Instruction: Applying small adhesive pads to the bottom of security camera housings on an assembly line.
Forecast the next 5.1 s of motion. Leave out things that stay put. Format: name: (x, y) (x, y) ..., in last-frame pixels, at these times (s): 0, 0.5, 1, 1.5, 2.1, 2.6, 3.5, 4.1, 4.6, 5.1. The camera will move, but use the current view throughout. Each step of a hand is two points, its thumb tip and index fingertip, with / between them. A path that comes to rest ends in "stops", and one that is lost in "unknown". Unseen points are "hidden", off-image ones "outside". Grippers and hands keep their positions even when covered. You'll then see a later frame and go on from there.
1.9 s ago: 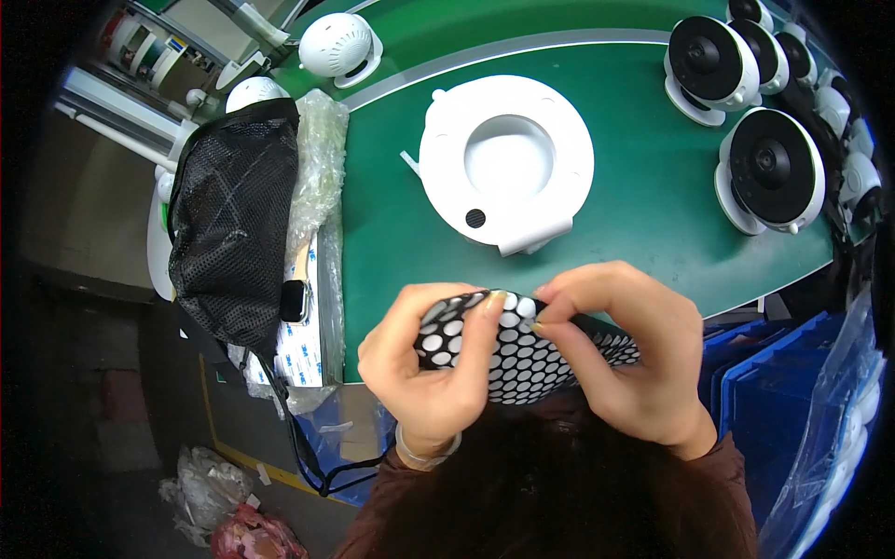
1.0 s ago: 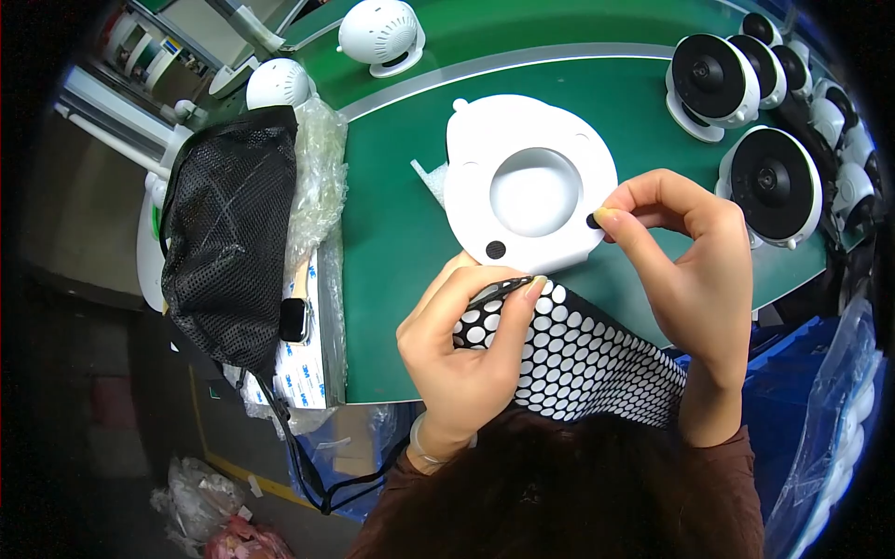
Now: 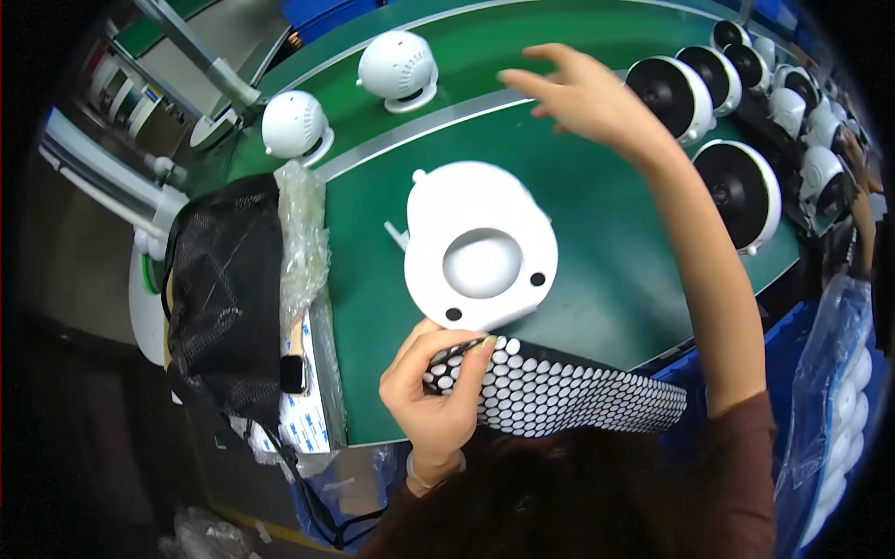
sheet of adhesive pads: (548, 391) (521, 406) (554, 397) (563, 395) (569, 400) (547, 398) (552, 398) (498, 438) (508, 422) (515, 420)
white camera housing: (397, 68) (427, 63) hidden (766, 144) (762, 127) stops
white camera housing: (295, 126) (295, 126) (295, 126) (295, 126) (295, 126) (424, 57) (596, 120) (614, 101) stops
white camera housing: (737, 196) (737, 196) (737, 196) (737, 196) (763, 195) stops
left hand: (484, 341)/(471, 332) (497, 378)/(491, 367) (471, 339)/(461, 335) (458, 329)/(450, 329) (462, 340)/(456, 338) (480, 359)/(470, 349) (486, 346)/(475, 339) (457, 408)/(445, 393) (482, 382)/(454, 360) (488, 375)/(460, 361)
right hand: (503, 78)/(536, 49) (392, 67)/(442, 24) unknown

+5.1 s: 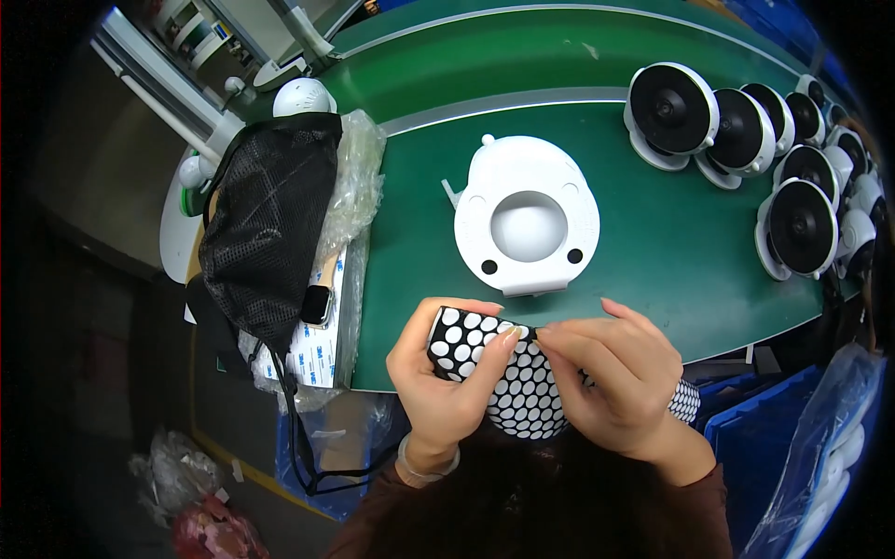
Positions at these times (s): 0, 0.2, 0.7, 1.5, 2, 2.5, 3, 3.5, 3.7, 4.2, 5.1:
sheet of adhesive pads: (526, 383) (528, 384) (535, 381) (511, 357) (510, 372) (531, 370) (527, 371) (527, 369) (526, 368) (499, 399) (514, 389)
right hand: (554, 345)/(555, 338) (554, 338)/(557, 333) (554, 337)/(562, 325) (550, 314)/(553, 306) (572, 322)/(570, 313) (525, 199)/(523, 193) (525, 201)/(529, 193) (522, 201)/(527, 198) (523, 207)/(530, 199) (578, 200)/(567, 159) (559, 357)/(557, 343)

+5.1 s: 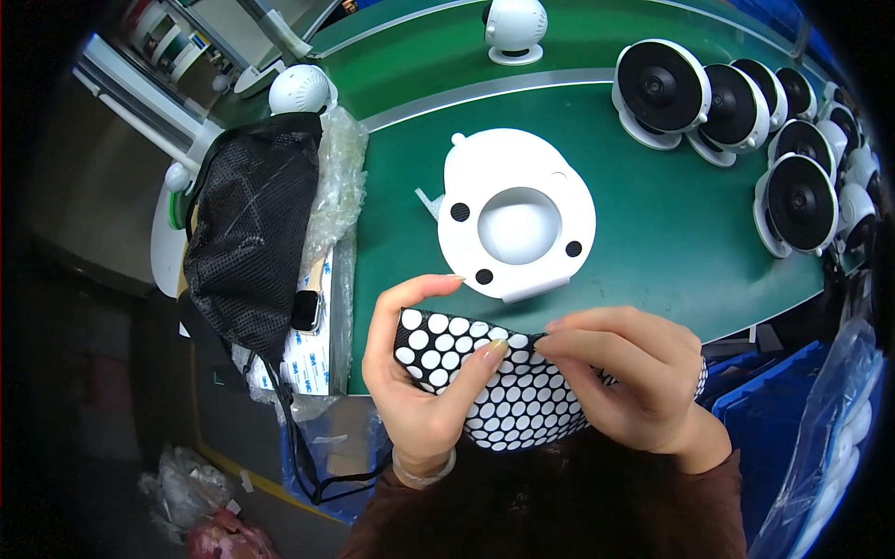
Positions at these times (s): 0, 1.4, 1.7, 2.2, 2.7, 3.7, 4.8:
sheet of adhesive pads: (515, 389) (513, 360) (536, 355) (538, 352) (485, 386) (461, 375) (435, 369)
white camera housing: (516, 214) (516, 214) (517, 212) (520, 211) (490, 158) (404, 38) (437, 47)
left hand: (498, 349)/(451, 286) (488, 322)/(415, 233) (507, 328)/(447, 237) (516, 325)/(456, 228) (428, 358)/(386, 286) (436, 378)/(411, 319) (438, 372)/(414, 314)
right hand: (560, 351)/(558, 337) (612, 246)/(613, 235) (591, 178)/(593, 176) (582, 168)/(588, 153) (431, 138)/(462, 129) (414, 48)/(408, 17) (440, 59)/(426, 16)

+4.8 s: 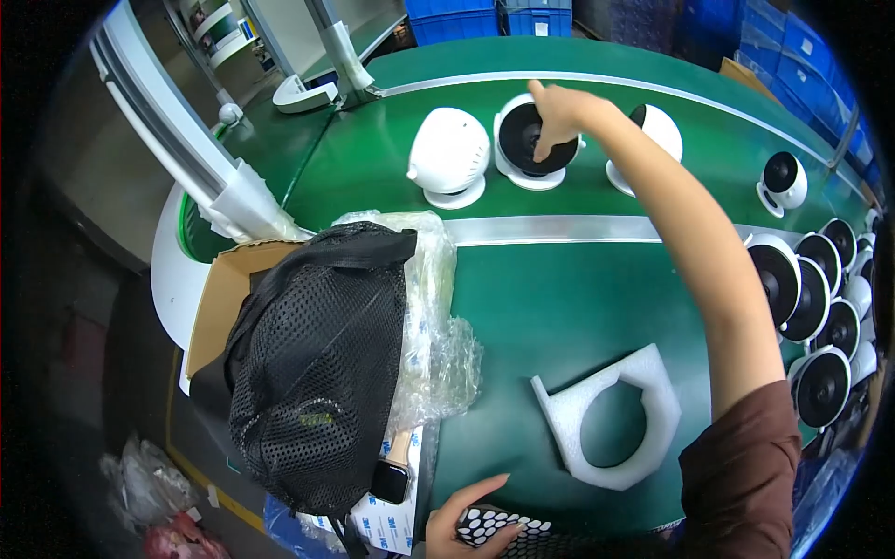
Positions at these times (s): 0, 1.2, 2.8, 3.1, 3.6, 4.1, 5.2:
sheet of adhesive pads: (517, 534) (582, 558) (595, 549) (588, 544) outside outside outside
white camera housing: (536, 140) (765, 249) (765, 249) (765, 249) (765, 249) (765, 249) hidden
white camera housing: (650, 140) (650, 140) (635, 414) (625, 433) (639, 471) stops
white camera housing: (449, 155) (795, 395) stops
left hand: (518, 534)/(497, 480) (537, 545)/(528, 488) (591, 515)/(571, 437) (582, 518)/(553, 451) (568, 546)/(559, 515) outside outside
right hand: (542, 162)/(530, 95) (792, 432)/(832, 371) (640, 486)/(675, 405) (637, 466)/(645, 383) (606, 549)/(609, 536) outside/(632, 558) outside

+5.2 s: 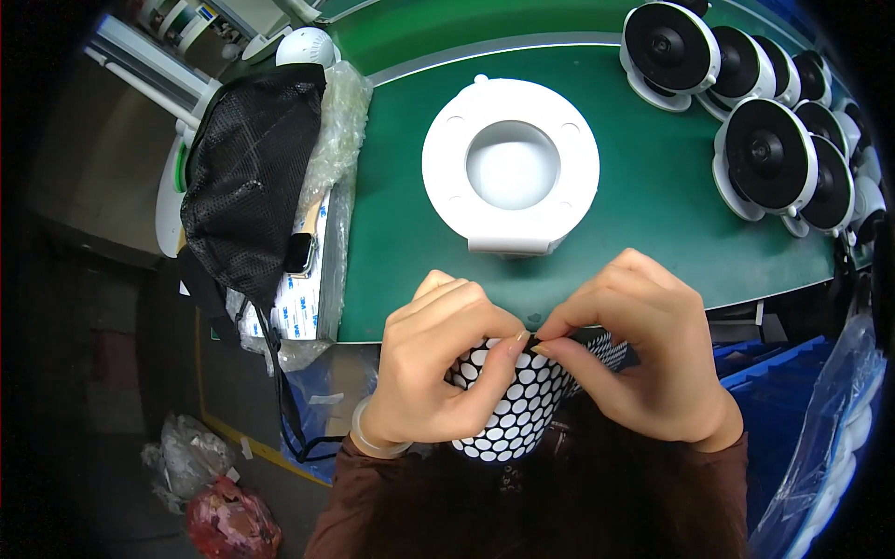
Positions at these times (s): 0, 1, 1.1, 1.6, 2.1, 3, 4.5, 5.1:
sheet of adhesive pads: (515, 398) (528, 348) (528, 348) (520, 348) (511, 355) (513, 369) (534, 357) (563, 347)
white camera housing: (510, 165) (536, 150) (535, 148) (531, 149) (527, 154) stops
left hand: (505, 344)/(510, 340) (514, 258)/(497, 222) (515, 257)/(497, 219) (506, 259)/(492, 219) (498, 266)/(482, 231) (499, 315)/(499, 310) (490, 297)/(491, 292) (526, 279)/(522, 274)
right hand: (561, 348)/(563, 336) (525, 199)/(529, 195) (526, 200)/(531, 197) (519, 204)/(523, 195) (554, 262)/(496, 230) (555, 327)/(557, 305) (621, 269)/(625, 252) (604, 215)/(610, 207)

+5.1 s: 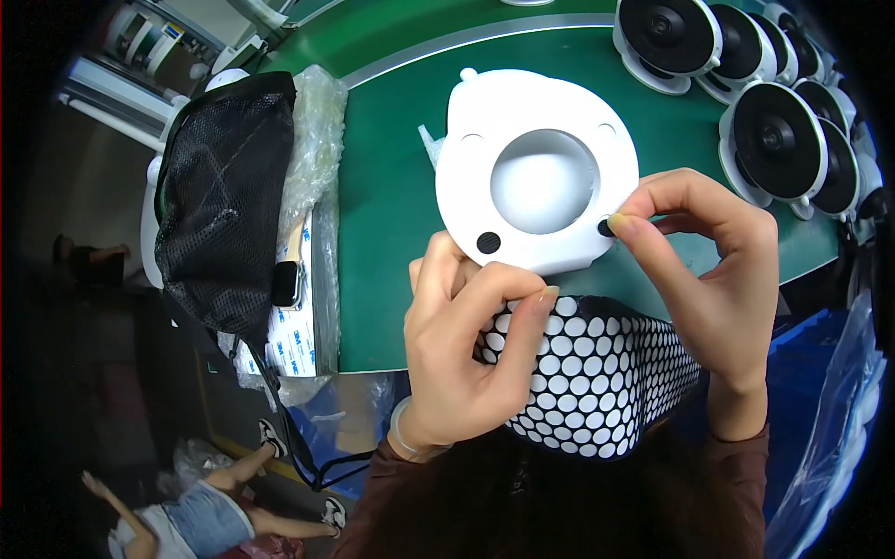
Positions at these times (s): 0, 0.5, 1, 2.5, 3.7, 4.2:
sheet of adhesive pads: (587, 372) (580, 378) (547, 403) (579, 368) (541, 419) (541, 415)
small black adhesive pad: (606, 228) (600, 214) (586, 224) stops
left hand: (542, 299)/(539, 297) (528, 313)/(526, 309) (521, 365)/(525, 357) (502, 298)/(502, 291) (451, 373)/(456, 363) (507, 361)/(515, 361)
right hand: (625, 226)/(630, 216) (629, 208)/(646, 209) (574, 374)/(571, 358) (631, 119)/(629, 123) (610, 338)/(588, 309) (574, 371)/(574, 357)

